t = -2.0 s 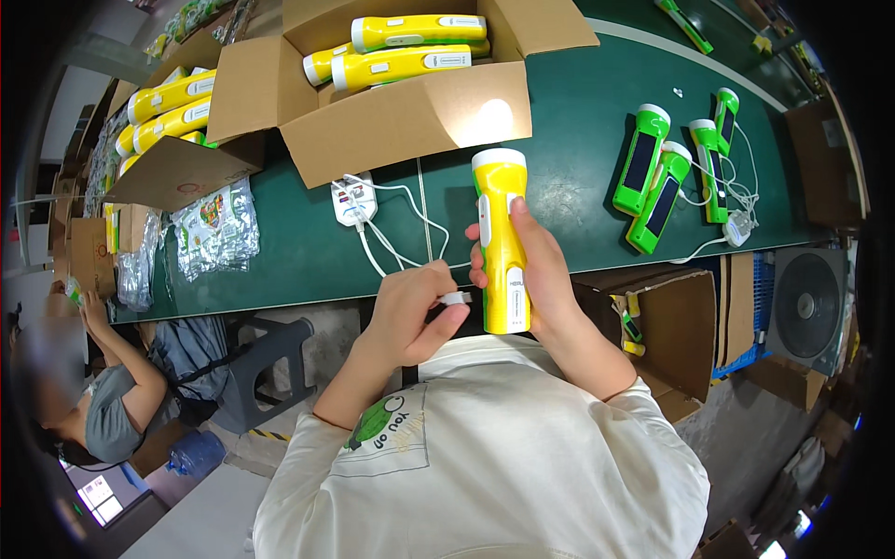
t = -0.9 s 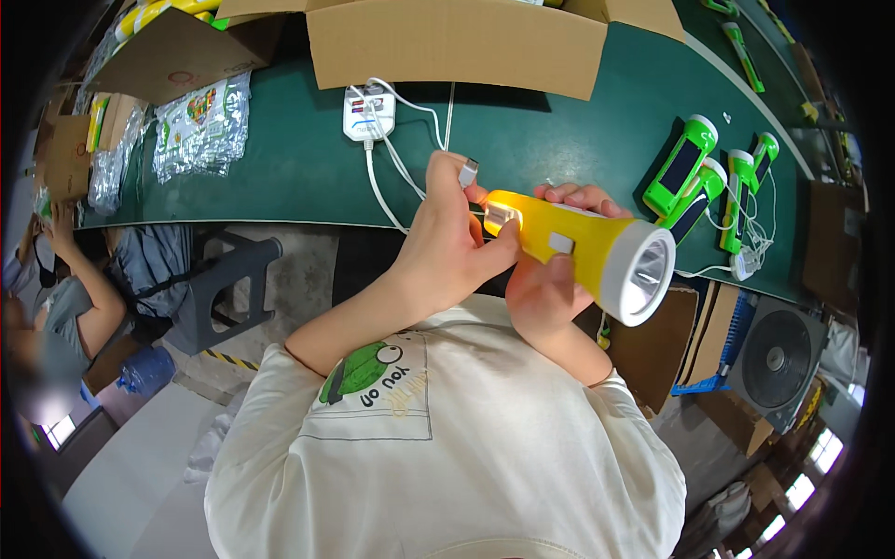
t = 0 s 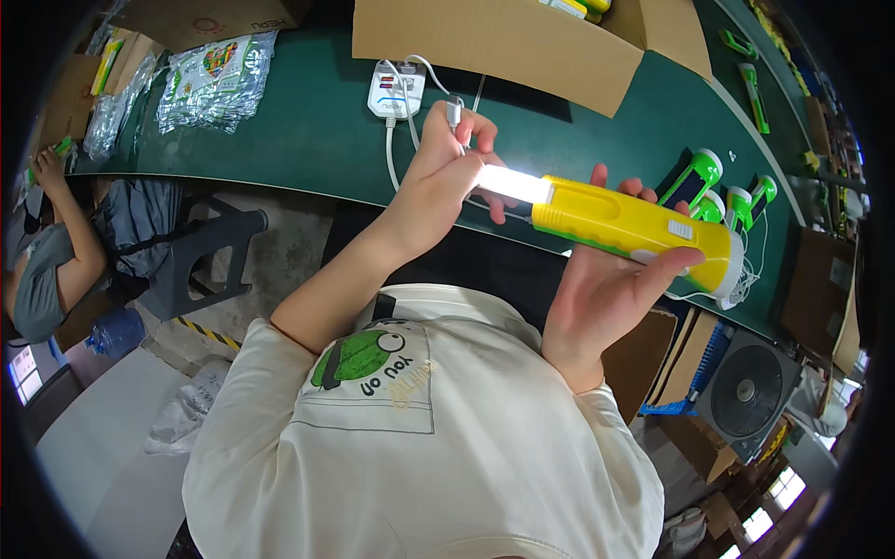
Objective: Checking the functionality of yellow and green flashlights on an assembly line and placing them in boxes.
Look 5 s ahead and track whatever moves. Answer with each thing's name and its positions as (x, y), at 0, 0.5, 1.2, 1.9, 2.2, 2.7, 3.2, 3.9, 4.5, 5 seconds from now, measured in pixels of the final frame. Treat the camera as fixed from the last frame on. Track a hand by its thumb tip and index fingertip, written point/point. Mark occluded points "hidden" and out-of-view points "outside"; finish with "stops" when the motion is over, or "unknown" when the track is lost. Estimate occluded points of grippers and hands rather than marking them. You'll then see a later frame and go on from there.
yellow and green flashlight: (629, 231) (620, 208) (584, 195) (579, 204) (561, 213) (557, 216) (542, 226) (625, 172) outside outside
white USB charging cable: (424, 151) (430, 127) (445, 180) (429, 166) (426, 165) (420, 162) (410, 160) (440, 180) (393, 185) (393, 180)
left hand: (477, 164)/(472, 135) (462, 159)/(447, 136) (551, 243)/(514, 192) (512, 166)/(507, 192) (529, 177)/(520, 197) (526, 181)/(515, 203) (519, 192)/(496, 204) (438, 128)/(436, 154) (338, 109)/(357, 135) (353, 111)/(365, 137)
right hand: (703, 265)/(679, 202) (689, 232)/(660, 183) (633, 202)/(591, 168) (626, 179)/(569, 160) (608, 185)/(545, 176) (597, 192)/(535, 165) (579, 203)/(528, 187) (662, 154)/(617, 126) outside (756, 55)/(768, 50)

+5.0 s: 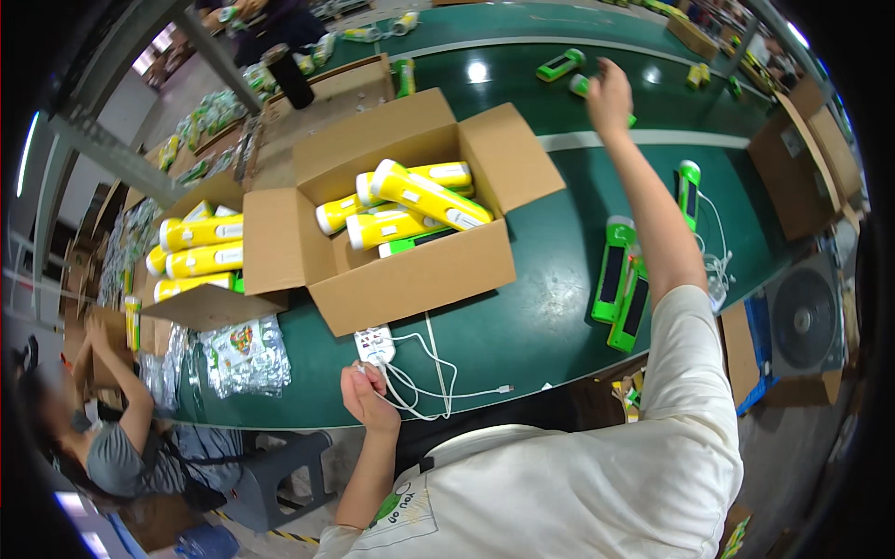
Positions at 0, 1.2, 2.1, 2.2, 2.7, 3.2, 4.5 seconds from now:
yellow and green flashlight: (598, 98) (645, 106) (497, 387) (500, 381) (503, 378) (554, 339) (552, 335)
white USB charging cable: (400, 402) (410, 397) (398, 408) (398, 410) (398, 406) (409, 405) (417, 382)
left hand: (353, 371)/(370, 381) (369, 366)/(386, 373) (345, 370)/(365, 382) (345, 370)/(365, 382) (344, 366)/(364, 378) (376, 376)/(390, 379) (488, 384)/(453, 371)
right hand: (597, 81)/(601, 63) (639, 116)/(649, 108) (512, 367)/(477, 370) (512, 360)/(481, 367) (510, 340)/(479, 365) (570, 332)/(543, 311) (579, 338)/(550, 312)

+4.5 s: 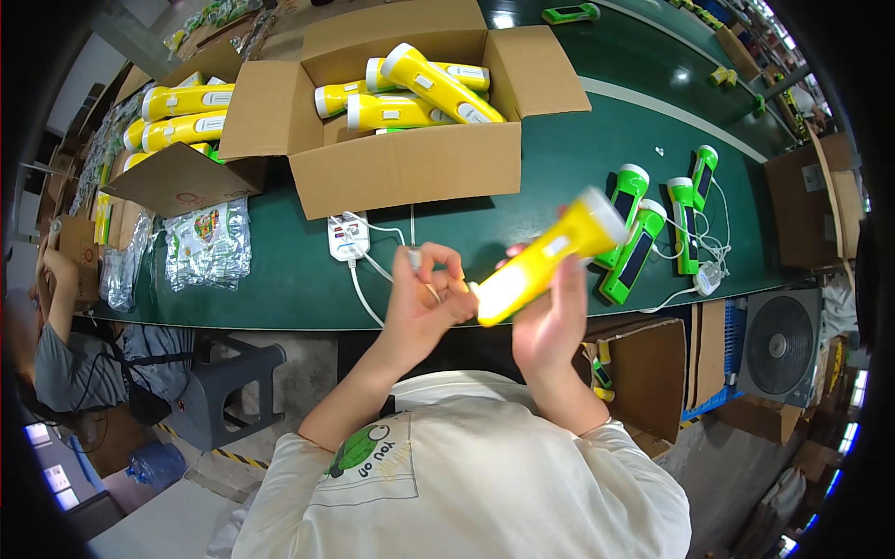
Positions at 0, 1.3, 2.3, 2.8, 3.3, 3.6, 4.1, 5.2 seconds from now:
yellow and green flashlight: (548, 260) (493, 316) (561, 236) (484, 271) (490, 287) (493, 285) (490, 290) (431, 84)
white USB charging cable: (392, 278) (380, 290) (372, 291) (363, 275) (368, 286) (367, 283) (367, 285) (379, 306)
left hand: (472, 294)/(435, 273) (464, 300)/(460, 314) (318, 249)/(340, 273) (412, 263)/(426, 277) (445, 276)/(437, 294) (449, 273)/(443, 297) (452, 273)/(458, 295) (351, 265)/(350, 285)
right hand: (587, 259)/(556, 227) (516, 285)/(473, 299) (587, 189)/(532, 205) (494, 232)/(456, 255) (495, 253)/(467, 265) (498, 251)/(470, 261) (496, 251)/(467, 266) (399, 79)/(417, 75)

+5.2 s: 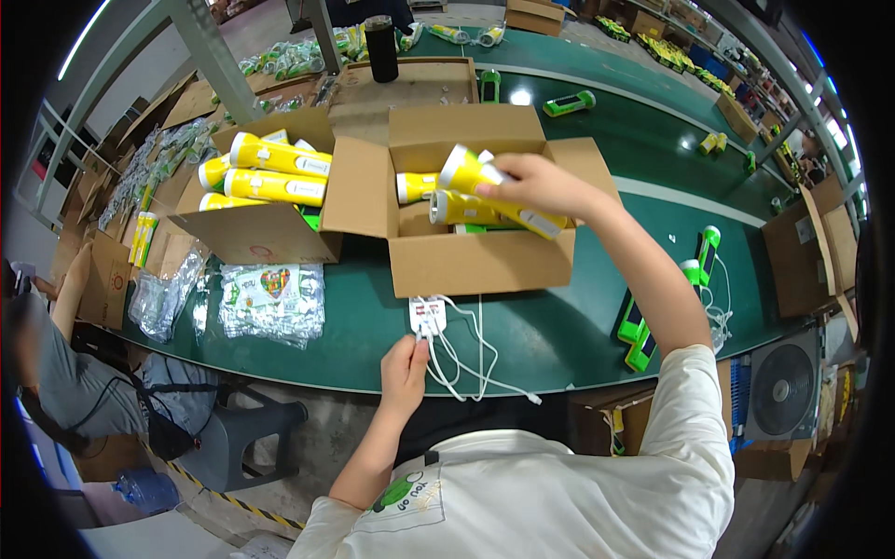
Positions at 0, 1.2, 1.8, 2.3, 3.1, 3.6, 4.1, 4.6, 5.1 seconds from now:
yellow and green flashlight: (489, 85) (568, 81) (520, 407) (533, 403) (520, 397) (559, 371) (557, 367) (586, 364) (589, 373)
white USB charging cable: (445, 377) (437, 386) (428, 370) (425, 378) (464, 367) (466, 368) (478, 369) (490, 372) (494, 371)
left hand: (423, 341)/(418, 358) (416, 351)/(418, 369) (400, 326)/(408, 347) (401, 333)/(406, 354) (480, 398)/(465, 400) (533, 397)/(501, 374) (525, 383)/(507, 379) (515, 427)/(519, 404) (496, 424)/(488, 408)
right hand: (486, 188)/(492, 181) (586, 76)/(557, 87) (534, 390)/(506, 402) (552, 387)/(520, 389) (539, 364)/(512, 388) (590, 370)/(559, 343) (565, 390)/(557, 354) (614, 356)/(592, 331) (626, 371)/(597, 347)

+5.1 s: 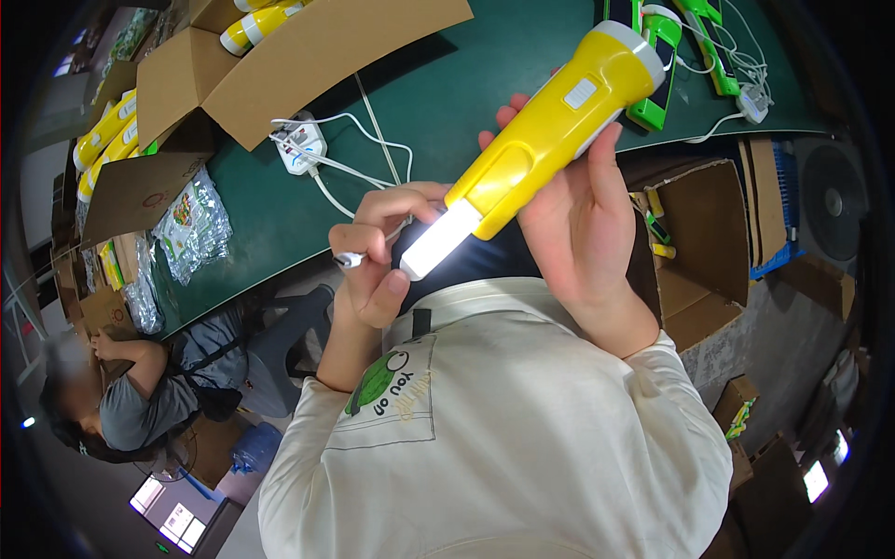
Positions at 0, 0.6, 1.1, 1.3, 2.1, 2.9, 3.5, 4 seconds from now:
yellow and green flashlight: (548, 136) (495, 157) (479, 197) (484, 199) (474, 212) (471, 199) outside (232, 16)
white USB charging cable: (372, 182) (364, 174) (355, 185) (353, 190) (347, 188) (343, 183) (343, 221) (330, 221)
left hand: (408, 261)/(384, 242) (457, 220)/(417, 197) (419, 197)/(435, 227) (428, 200)/(441, 235) (418, 208)/(401, 236) (420, 198)/(413, 223) (271, 201)/(304, 210) (268, 197)/(295, 218)
right hand: (622, 125)/(554, 89) (547, 161)/(473, 140) (513, 158)/(447, 176) (519, 149)/(447, 182) (499, 152)/(441, 203) (489, 148)/(443, 189) (389, 31)/outside (235, 27)/(203, 20)

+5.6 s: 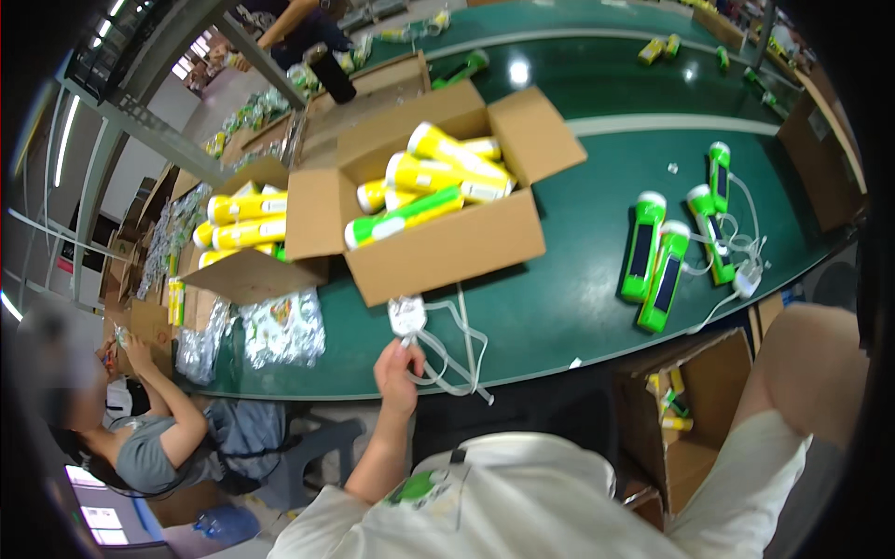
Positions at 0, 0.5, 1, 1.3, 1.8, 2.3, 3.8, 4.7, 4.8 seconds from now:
yellow and green flashlight: (461, 68) (461, 68) (468, 73) (477, 71) (519, 57) (528, 373) (546, 371) (571, 345) (570, 354)
white USB charging cable: (431, 375) (439, 375) (433, 368) (422, 365) (416, 364) (450, 365) (451, 362) (445, 356) (445, 355)
left hand: (397, 337)/(413, 355) (417, 357)/(425, 372) (400, 363)/(412, 378) (403, 354)/(411, 371) (387, 339)/(398, 359) (477, 396)/(472, 401) (485, 392)/(472, 399) (523, 385)/(483, 375) (528, 383)/(487, 370)

